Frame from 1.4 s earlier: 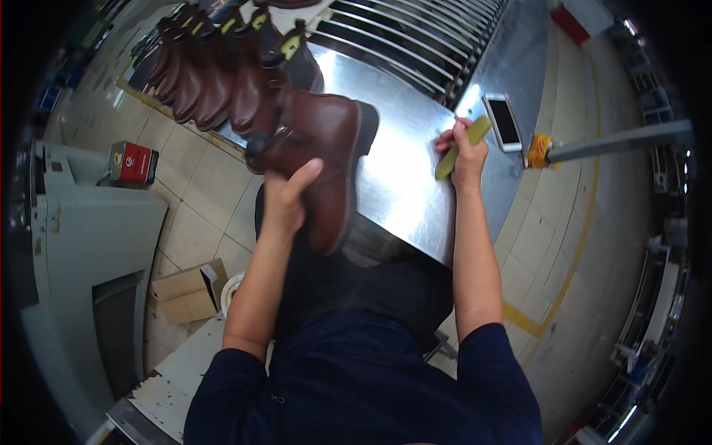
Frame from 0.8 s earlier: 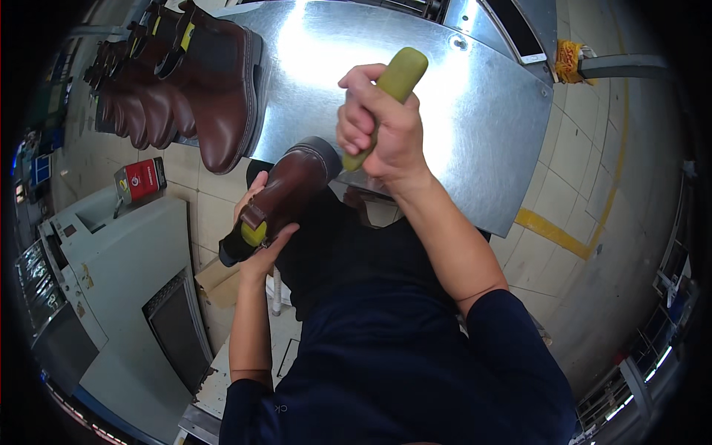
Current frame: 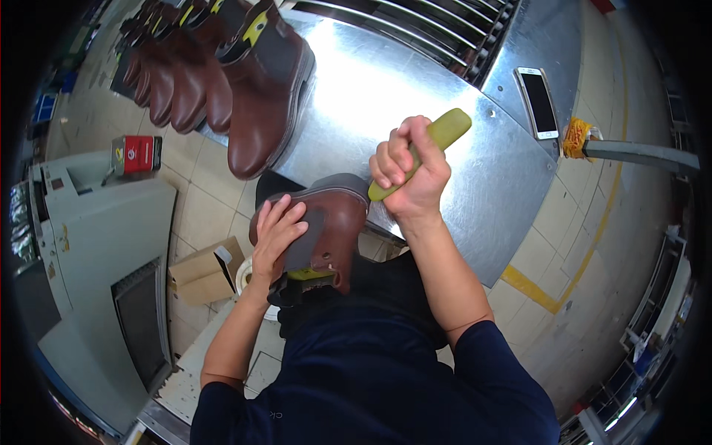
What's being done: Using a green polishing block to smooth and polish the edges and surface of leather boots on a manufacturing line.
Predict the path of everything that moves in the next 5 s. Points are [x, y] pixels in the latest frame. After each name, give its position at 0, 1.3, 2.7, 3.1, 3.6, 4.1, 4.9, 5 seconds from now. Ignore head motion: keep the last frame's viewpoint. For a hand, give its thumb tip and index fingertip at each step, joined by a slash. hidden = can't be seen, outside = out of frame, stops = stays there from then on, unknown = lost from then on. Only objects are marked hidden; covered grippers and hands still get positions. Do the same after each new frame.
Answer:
green polishing block: [421, 154] [479, 227] [452, 108] [469, 105] [455, 101] [462, 118] [484, 127] [482, 129]
brown leather boot: [319, 236] [391, 211] [334, 197] [226, 322] outside hidden hidden hidden
brown leather boot: [265, 95] [265, 95] [265, 95] [265, 95] [265, 95] [265, 95] [266, 79] [278, 81]
left hand: [305, 244]/[305, 224] [367, 221]/[388, 201] [322, 232]/[299, 204] [225, 334]/[197, 310] outside outside [278, 68]/[243, 63] [290, 68]/[255, 59]
right hand: [421, 118]/[405, 133] [461, 212]/[461, 192] [451, 85]/[441, 85] [465, 79]/[454, 79] [451, 75]/[443, 73] [451, 93]/[454, 81] [478, 101]/[479, 98] [480, 103]/[481, 99]

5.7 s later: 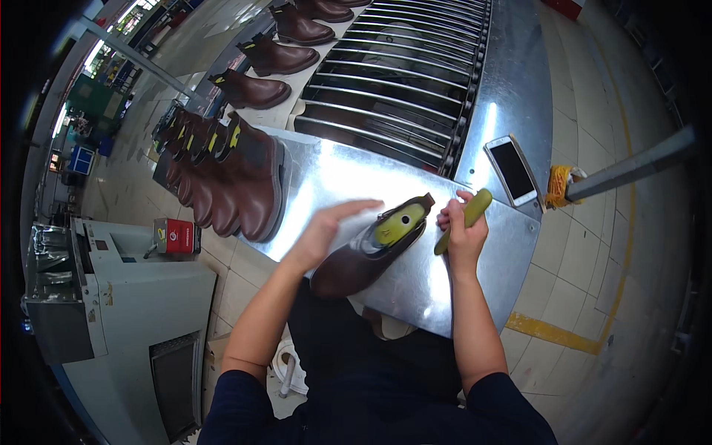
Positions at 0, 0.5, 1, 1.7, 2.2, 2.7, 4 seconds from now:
green polishing block: [464, 220] [460, 233] [456, 223] [456, 215] [453, 216] [461, 209] [397, 234]
brown leather boot: [373, 247] [373, 247] [373, 247] [373, 247] [373, 247] [339, 293] [332, 301]
brown leather boot: [251, 92] [244, 94] [260, 93] [299, 199] stops
left hand: [354, 220]/[367, 195] [278, 85]/[236, 114] [259, 81]/[259, 84] [285, 245]/[273, 219] [367, 270]/[350, 221] [336, 316]/[324, 276] [336, 320]/[322, 286]
right hand: [454, 203]/[457, 195] [446, 219]/[451, 213] [436, 213]/[443, 210] [444, 199]/[449, 195] [441, 199]/[448, 195] [448, 190]/[452, 186] [395, 205]/[385, 223]

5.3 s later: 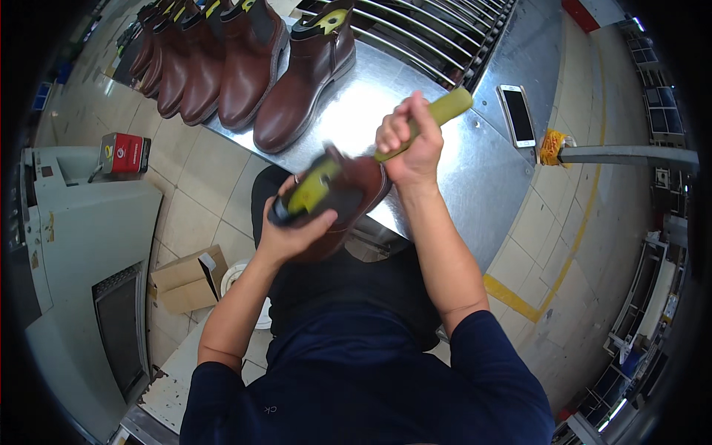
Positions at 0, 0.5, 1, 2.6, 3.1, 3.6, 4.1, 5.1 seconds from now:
green polishing block: [424, 125] [467, 148] [465, 216] [436, 266] [488, 239] [456, 265] [459, 191] [504, 146]
brown leather boot: [328, 200] [369, 201] [364, 202] [365, 204] [411, 211] [366, 212] [381, 210] [397, 214]
left hand: [335, 214]/[325, 177] [364, 187]/[359, 166] [363, 180]/[360, 167] [367, 179]/[364, 166] [381, 230]/[424, 214] [373, 271]/[362, 230] [363, 273]/[352, 236] [368, 257]/[366, 223]
right hand: [421, 95]/[405, 113] [471, 118]/[452, 134] [461, 186]/[438, 195] [418, 248]/[404, 252] [497, 224]/[492, 198] [437, 250]/[441, 220] [446, 178]/[436, 141] [485, 131]/[476, 110]

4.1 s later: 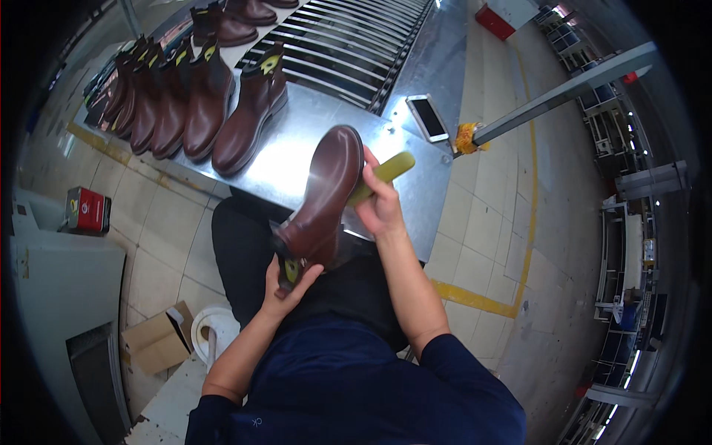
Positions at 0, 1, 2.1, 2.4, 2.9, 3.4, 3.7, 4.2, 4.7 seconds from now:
green polishing block: [382, 177] [413, 136] [391, 109] [380, 112] [388, 125] [370, 140] [363, 140] [405, 138] [416, 150]
brown leather boot: [251, 111] [251, 111] [251, 111] [251, 111] [251, 111] [251, 111] [257, 103] [332, 134] [341, 147]
left hand: [316, 268]/[300, 236] [317, 250]/[308, 213] unknown
right hand: [366, 166]/[355, 144] [393, 127]/[385, 116] [372, 111]/[369, 105] [371, 113]/[368, 106] [371, 121]/[372, 111] [369, 128]/[372, 117] [365, 128]/[369, 119] [388, 121]/[387, 117] [397, 130]/[394, 127]

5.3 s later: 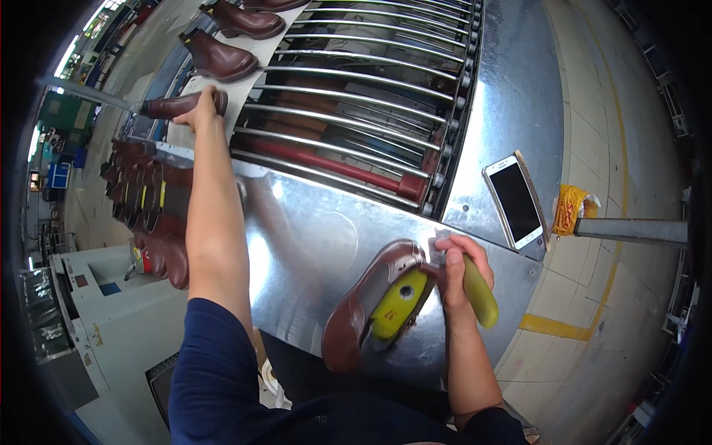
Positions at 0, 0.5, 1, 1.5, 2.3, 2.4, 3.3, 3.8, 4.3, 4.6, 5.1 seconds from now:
green polishing block: [477, 289] [481, 264] [479, 267] [483, 289] [472, 287] [475, 284] [476, 237] [478, 238] [485, 236] [488, 243] [486, 249]
brown leather boot: [378, 306] [378, 306] [378, 306] [378, 306] [378, 306] [378, 306] [378, 306] [378, 306] [371, 322] [365, 328] [352, 363]
brown leather boot: [186, 106] [226, 204] [217, 231] stops
brown leather boot: [220, 58] [220, 58] [220, 58] [213, 59] [228, 52] [234, 55] [295, 313] [300, 350] stops
left hand: [212, 83]/[176, 122] [258, 261]/[214, 208] [259, 276]/[219, 241] [237, 72]/[226, 95] [234, 57]/[230, 70] [229, 63]/[230, 67] [262, 321]/[269, 315] [290, 329]/[267, 314] [376, 316]/[367, 291] [355, 321]/[363, 305] [353, 371]/[349, 349]
right hand: [451, 251]/[453, 237] [457, 239]/[453, 225] [456, 240]/[452, 227] [457, 253]/[456, 238] [448, 249]/[453, 239] [448, 246]/[451, 235] [449, 224]/[449, 210] [450, 227]/[451, 214] [465, 228]/[474, 199] [468, 228]/[468, 207] [467, 229]/[466, 212]

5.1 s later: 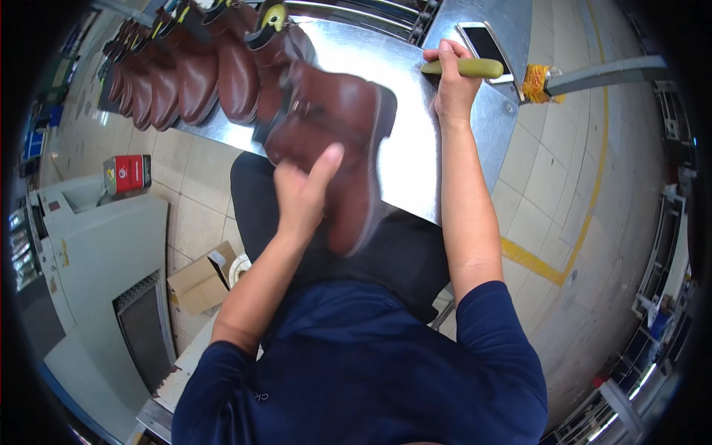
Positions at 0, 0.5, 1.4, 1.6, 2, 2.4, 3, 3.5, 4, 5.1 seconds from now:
green polishing block: [462, 68] [417, 101] [401, 131] [396, 131] [395, 142] [405, 139] [366, 113] [383, 106] [528, 209] [378, 54]
brown leather boot: [334, 145] [314, 218] [319, 217] [323, 221] [321, 221] [320, 214] [322, 214] [330, 211] [416, 200] [398, 188]
left hand: [334, 153]/[330, 139] [325, 242]/[293, 194] [329, 254]/[300, 213] [325, 249]/[305, 213] [313, 236]/[313, 214] [330, 246]/[303, 201] [325, 234]/[310, 204] [344, 234]/[338, 189] [383, 227]/[420, 216] [402, 243]/[430, 229]
right hand: [442, 42]/[440, 39] [399, 78]/[395, 68] [411, 105]/[391, 114] [415, 97]/[394, 108] [387, 117]/[375, 124] [409, 103]/[393, 120] [347, 88]/[345, 101] [351, 103]/[347, 105] [528, 180]/[514, 173] [350, 36]/[352, 51]

